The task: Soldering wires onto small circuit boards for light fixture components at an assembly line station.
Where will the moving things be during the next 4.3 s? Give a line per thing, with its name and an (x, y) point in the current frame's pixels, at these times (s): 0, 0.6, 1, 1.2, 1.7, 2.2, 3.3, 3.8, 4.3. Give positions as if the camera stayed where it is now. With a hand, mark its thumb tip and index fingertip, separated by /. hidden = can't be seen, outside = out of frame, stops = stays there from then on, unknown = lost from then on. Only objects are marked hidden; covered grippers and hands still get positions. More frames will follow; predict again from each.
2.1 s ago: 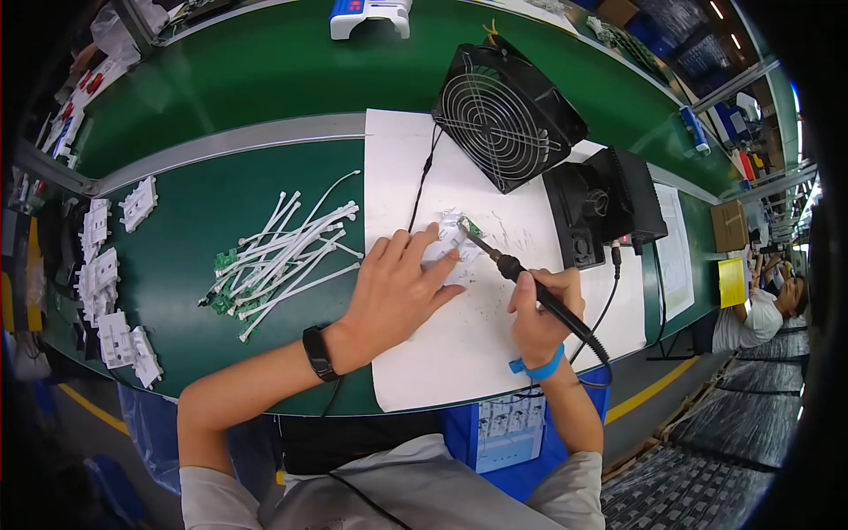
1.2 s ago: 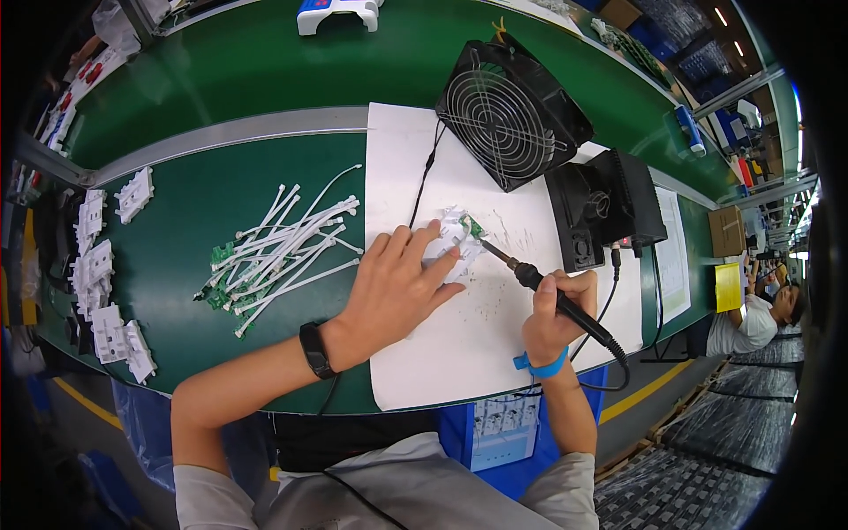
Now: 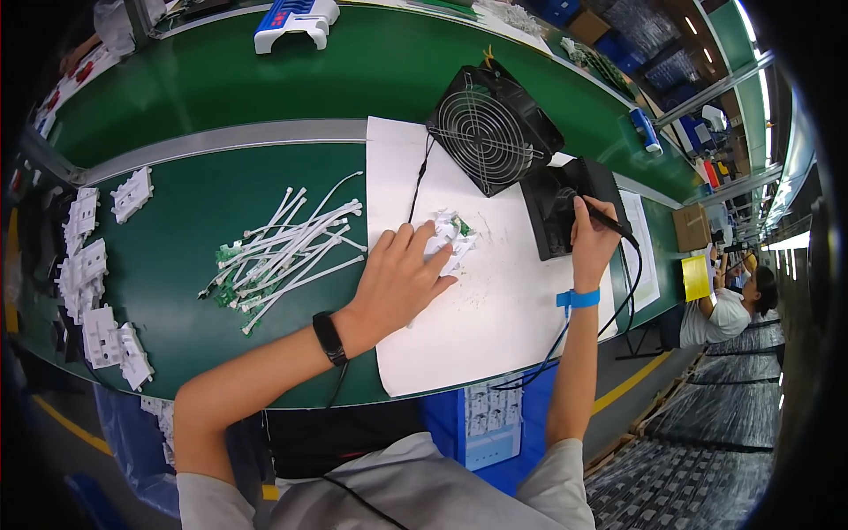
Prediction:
white plastic housing with wired board: (452, 238) (248, 96) (114, 109) stops
white plastic housing: (131, 193) (131, 193) (124, 190) (147, 185) (174, 184) (216, 155) (249, 157) (259, 165) (267, 172)
green circuit board with white wire: hidden hidden hidden hidden (270, 195) (299, 135) (311, 146) (319, 153) (325, 167)
left hand: (445, 280)/(443, 248) (348, 93)/(319, 43) (176, 176)/(157, 146) (162, 199)/(145, 169) (207, 199)/(174, 169) (213, 127)/(225, 125) (269, 140)/(248, 133) (281, 151)/(258, 130) (287, 154)/(272, 144)
right hand: (577, 197)/(579, 201) (525, 248)/(541, 224) (343, 256)/(346, 236) (266, 232)/(256, 218) (260, 194)/(265, 190) (291, 132)/(283, 101) (309, 144)/(311, 140) (314, 150)/(326, 136) (328, 169)/(338, 162)

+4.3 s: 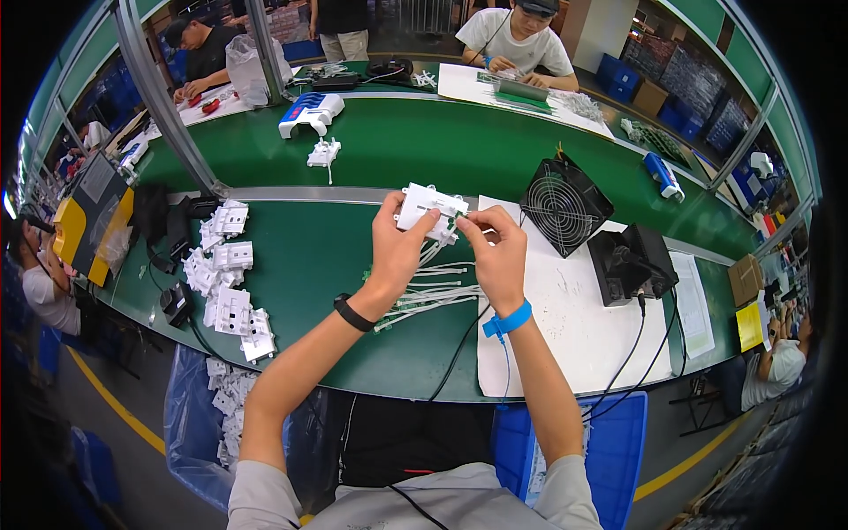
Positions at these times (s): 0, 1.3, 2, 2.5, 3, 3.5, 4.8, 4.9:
black soldering iron: (644, 264) (644, 264) (644, 264) (652, 273) (609, 301) (604, 307) stops
white plastic housing: (432, 212) (521, 257) (544, 271) (552, 291) (549, 292) (546, 291) (541, 285) (541, 284)
green circuit board with white wire: (457, 220) (521, 252) (534, 265) (548, 297) (545, 297) (544, 302) (539, 298) (538, 297)
left hand: (434, 208)/(422, 201) (513, 252)/(514, 240) (531, 269)/(528, 241) (543, 299)/(541, 276) (523, 317)/(535, 284) (519, 319)/(542, 298) (514, 314)/(540, 294) (512, 312)/(539, 293)
right hand: (460, 221)/(465, 219) (532, 243)/(530, 244) (593, 282)/(594, 293) (639, 259)/(641, 261) (607, 293)/(609, 296) (604, 300)/(605, 306) stops

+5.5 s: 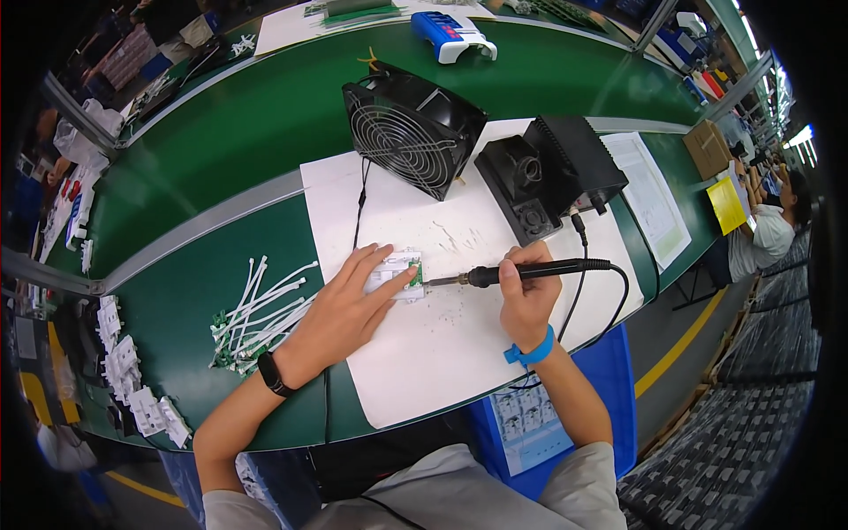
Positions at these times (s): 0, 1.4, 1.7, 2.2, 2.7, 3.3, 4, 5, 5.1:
black soldering iron: (509, 272) (497, 274) (493, 276) (511, 277) (514, 279) (601, 220) (566, 172) stops
white plastic housing: (399, 276) (392, 278) (392, 277) (397, 276) (395, 276) (387, 279) (305, 312) (98, 253) (98, 253)
green circuit board with white wire: (415, 274) (425, 249) (427, 249) (428, 250) (428, 250) (426, 251) (417, 254) hidden hidden
left hand: (385, 303)/(412, 271) (432, 314)/(416, 275) (433, 315)/(415, 276) (434, 315)/(416, 275) (433, 315)/(415, 275) (433, 316)/(415, 275) (424, 310)/(408, 290) (150, 366)/(129, 330) (143, 362)/(125, 330)
right hand: (496, 260)/(509, 267) (488, 264)/(506, 273) (486, 266)/(504, 275) (511, 261)/(526, 274) (512, 259)/(527, 275) (611, 207)/(612, 226) (545, 179)/(552, 175) (238, 316)/(236, 306) (234, 308)/(235, 301)

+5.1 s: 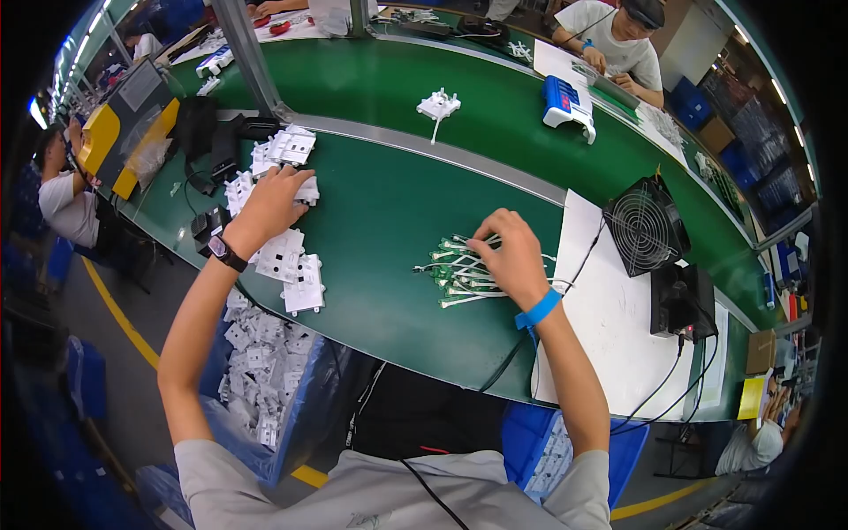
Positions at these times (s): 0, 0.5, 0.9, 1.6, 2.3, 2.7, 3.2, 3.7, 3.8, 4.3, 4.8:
black soldering iron: (690, 305) (690, 305) (690, 305) (690, 305) (690, 305) (685, 314) (701, 331) (649, 333) (649, 332) (649, 329) (650, 342)
white plastic housing: (303, 189) (353, 182) (437, 251) (469, 275) (603, 269) (598, 313) (609, 298) stops
green circuit board with white wire: (469, 244) (465, 234) (467, 238) (485, 260) (608, 270) (600, 306) (608, 300) (603, 305) stops
left hand: (300, 210)/(309, 170) (361, 183)/(365, 166) (450, 244)/(454, 230) (482, 266)/(471, 267) (602, 271)/(591, 269) (599, 310)/(593, 283) (599, 306)/(608, 276) (578, 313)/(599, 300) stops
right hand: (474, 242)/(483, 239) (466, 234)/(473, 234) (488, 235)/(488, 231) (493, 259)/(497, 251) (585, 306)/(592, 290) (678, 303)/(684, 305) (706, 325)/(706, 325) (656, 323)/(654, 328) (655, 323)/(653, 328) (656, 318)/(654, 325) (659, 330)/(659, 337)

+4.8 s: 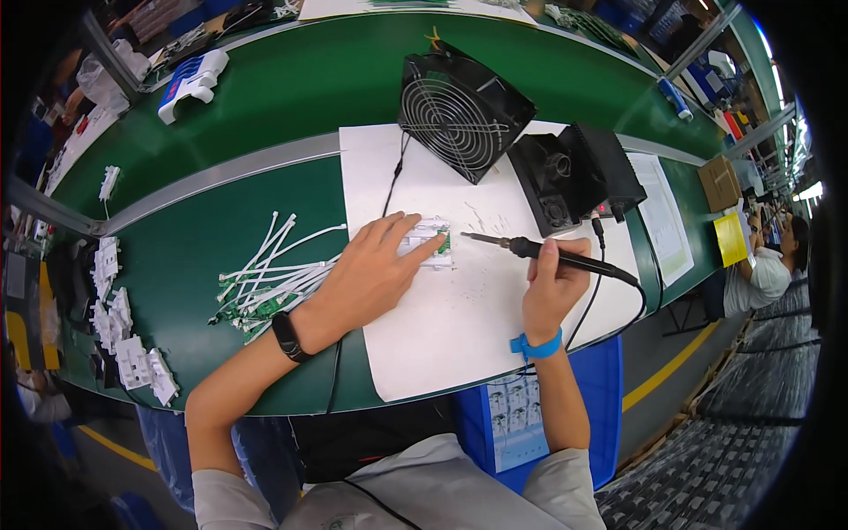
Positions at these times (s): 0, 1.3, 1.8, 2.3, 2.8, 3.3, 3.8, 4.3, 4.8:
black soldering iron: (543, 252) (534, 249) (514, 251) (530, 253) (534, 257) (556, 264) (601, 182) (587, 175) (587, 175)
white plastic housing: (429, 244) (440, 242) (425, 239) (421, 240) (422, 239) (423, 240) (418, 241) (315, 245) (85, 204)
green circuit board with white wire: (444, 242) (449, 221) (449, 221) (450, 221) (450, 221) (451, 221) (450, 222) (414, 196) hidden
left hand: (408, 265)/(438, 236) (439, 283)/(438, 244) (444, 285)/(435, 243) (443, 284)/(435, 242) (444, 285)/(435, 244) (444, 284)/(437, 243) (445, 283)/(439, 244) (400, 246)/(388, 203) (181, 216)/(156, 204)
right hand: (544, 237)/(550, 245) (534, 235)/(543, 248) (511, 238)/(523, 253) (534, 238)/(542, 258) (540, 238)/(547, 260) (564, 245)/(569, 267) (588, 162)/(590, 180) (563, 194)/(563, 197) (280, 279)/(281, 262)

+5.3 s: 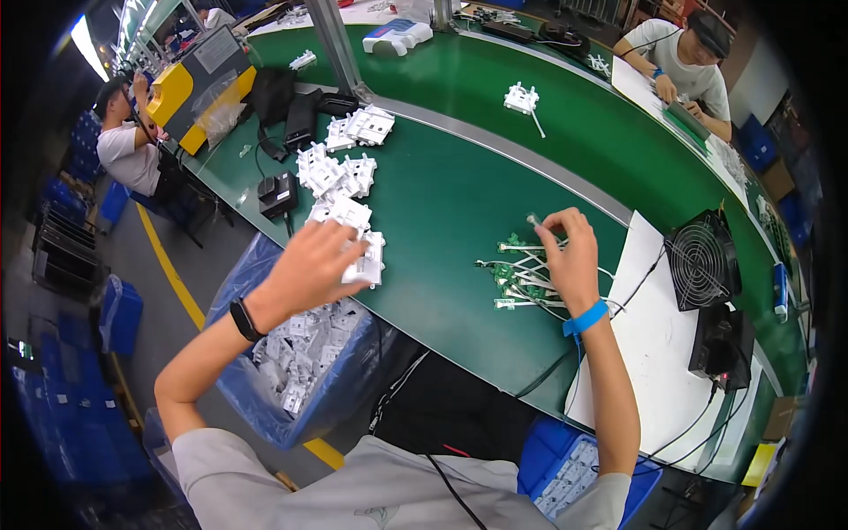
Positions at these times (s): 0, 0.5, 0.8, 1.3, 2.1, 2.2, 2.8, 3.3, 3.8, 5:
black soldering iron: (733, 352) (733, 352) (733, 352) (733, 352) (733, 352) (733, 352) (733, 352) (733, 352) (733, 352) (725, 394)
white plastic housing: (367, 260) (457, 272) (461, 271) (511, 267) (529, 269) (535, 270) (553, 300) (630, 273) (659, 295) (638, 339)
white plastic housing: (346, 216) (385, 232) stops
green circuit board with white wire: (535, 221) (611, 217) (561, 262) (539, 270) (549, 275) (555, 273) (577, 303) (652, 292) (675, 312) (649, 339)
left hand: (363, 280)/(364, 242) (431, 310)/(455, 277) (456, 296)/(456, 245) (489, 294)/(512, 248) (510, 299)/(532, 270) (517, 300)/(539, 272) (568, 318)/(579, 277) (640, 282)/(650, 257) (673, 305)/(676, 288) (636, 348)/(652, 325)
right hand: (541, 231)/(550, 229) (614, 231)/(619, 228) (566, 273)/(569, 270) (540, 283)/(540, 286) (555, 284)/(552, 288) (560, 281)/(558, 284) (578, 307)/(576, 296) (647, 318)/(657, 311) (651, 331)/(661, 316) (730, 379)/(728, 382)

